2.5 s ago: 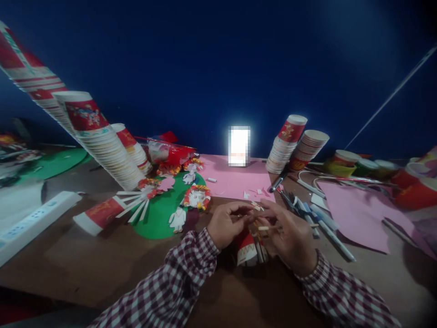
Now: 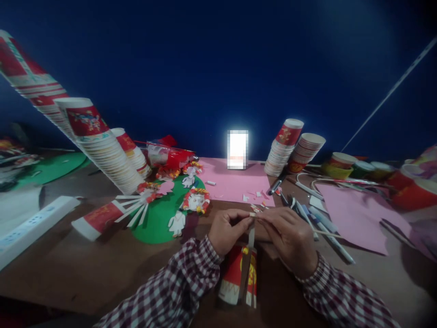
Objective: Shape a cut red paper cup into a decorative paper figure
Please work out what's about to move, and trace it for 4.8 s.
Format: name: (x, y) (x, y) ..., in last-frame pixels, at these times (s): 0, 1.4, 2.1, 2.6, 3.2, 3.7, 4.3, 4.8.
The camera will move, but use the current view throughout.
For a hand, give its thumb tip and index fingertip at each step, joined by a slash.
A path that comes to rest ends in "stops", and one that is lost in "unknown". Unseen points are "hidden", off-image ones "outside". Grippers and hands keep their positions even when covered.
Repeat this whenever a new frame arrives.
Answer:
left hand: (253, 220)/(255, 218) (253, 220)/(254, 221) (250, 216)/(248, 228) (252, 218)/(251, 223) stops

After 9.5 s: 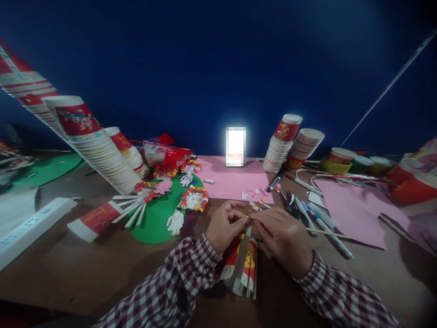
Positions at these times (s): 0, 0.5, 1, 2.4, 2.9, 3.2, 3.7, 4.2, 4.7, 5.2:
red paper cup cut into strips: (240, 263) (239, 263) (240, 259) (242, 260) (243, 258) (240, 252) stops
left hand: (253, 218)/(245, 207) (252, 216)/(244, 208) (251, 218)/(244, 207) (251, 216)/(255, 224) (252, 217)/(251, 222) (250, 218)/(252, 221) (249, 216)/(254, 217) (249, 217)/(251, 225) (250, 218)/(250, 222) (250, 218)/(251, 218)

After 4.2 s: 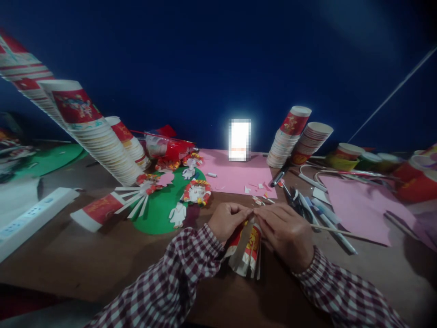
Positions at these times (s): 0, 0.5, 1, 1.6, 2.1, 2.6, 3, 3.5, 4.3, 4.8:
red paper cup cut into strips: (244, 249) (244, 247) (245, 246) (245, 245) (245, 246) (245, 248) (244, 250) (240, 251) (240, 227) (253, 231)
thin wooden stick: (311, 226) (310, 226) (311, 226) (310, 228) (311, 228) (304, 222) (303, 221) (304, 227) (282, 198) (310, 195)
left hand: (253, 211)/(254, 219) (254, 212)/(254, 215) (254, 212)/(255, 212) (256, 214)/(256, 212) (256, 211)/(249, 208) (255, 214)/(248, 210) (254, 220)/(252, 213) (244, 222)/(253, 219) (240, 202)/(241, 203) (258, 210)/(255, 206)
right hand: (262, 218)/(255, 211) (260, 218)/(253, 209) (260, 217)/(255, 210) (260, 217)/(255, 212) (260, 219)/(254, 215) (259, 219)/(252, 216) (256, 224)/(250, 221) (254, 228)/(253, 227) (262, 230)/(261, 229) (268, 207)/(266, 203)

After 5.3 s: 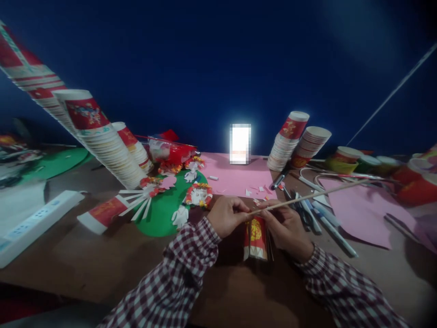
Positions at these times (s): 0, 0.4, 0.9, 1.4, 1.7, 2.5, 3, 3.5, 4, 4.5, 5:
red paper cup cut into strips: (257, 239) (253, 245) (256, 246) (259, 236) (257, 236) (254, 233) (256, 235) (253, 241) (254, 248) (256, 255) (266, 262)
thin wooden stick: (300, 199) (302, 200) (298, 198) (301, 195) (302, 195) (265, 205) (243, 209) (261, 192) (262, 191) (269, 182) (267, 182)
left hand: (254, 215)/(249, 214) (255, 213)/(254, 216) (257, 221)/(250, 219) (257, 208)/(261, 206) (265, 226)/(266, 203) (254, 212)/(256, 203) (255, 216)/(257, 204) (261, 224)/(263, 205) (263, 226)/(263, 209) (263, 233)/(267, 209) (265, 214)/(267, 217)
right hand: (263, 213)/(261, 207) (264, 212)/(263, 210) (262, 216)/(261, 208) (266, 209)/(265, 205) (268, 207)/(268, 204) (260, 244)/(258, 216) (265, 222)/(264, 220) (266, 217)/(266, 219) (267, 216)/(267, 216) (274, 203)/(272, 204) (270, 205)/(267, 208)

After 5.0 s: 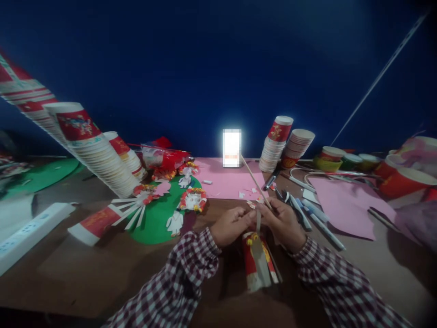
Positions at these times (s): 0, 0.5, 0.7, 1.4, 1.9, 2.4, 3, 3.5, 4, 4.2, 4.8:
red paper cup cut into strips: (259, 261) (247, 263) (247, 262) (254, 266) (254, 263) (247, 263) (251, 274) (245, 276) stops
thin wooden stick: (257, 184) (269, 175) (274, 179) (288, 202) (288, 202) (282, 208) (291, 221) (290, 223) (291, 224) (290, 223) (300, 224)
left hand: (255, 215)/(259, 218) (255, 217)/(254, 212) (252, 213)/(251, 214) (251, 216)/(252, 208) (250, 209)/(251, 207) (243, 203)/(245, 212) (249, 210)/(255, 213) (251, 215)/(256, 219) (252, 215)/(254, 221) (252, 215)/(250, 225) (249, 210)/(251, 220)
right hand: (260, 206)/(258, 209) (274, 198)/(266, 197) (275, 197)/(269, 193) (270, 201)/(267, 200) (270, 200)/(267, 200) (253, 227)/(254, 225) (259, 215)/(250, 202) (258, 214)/(249, 208) stops

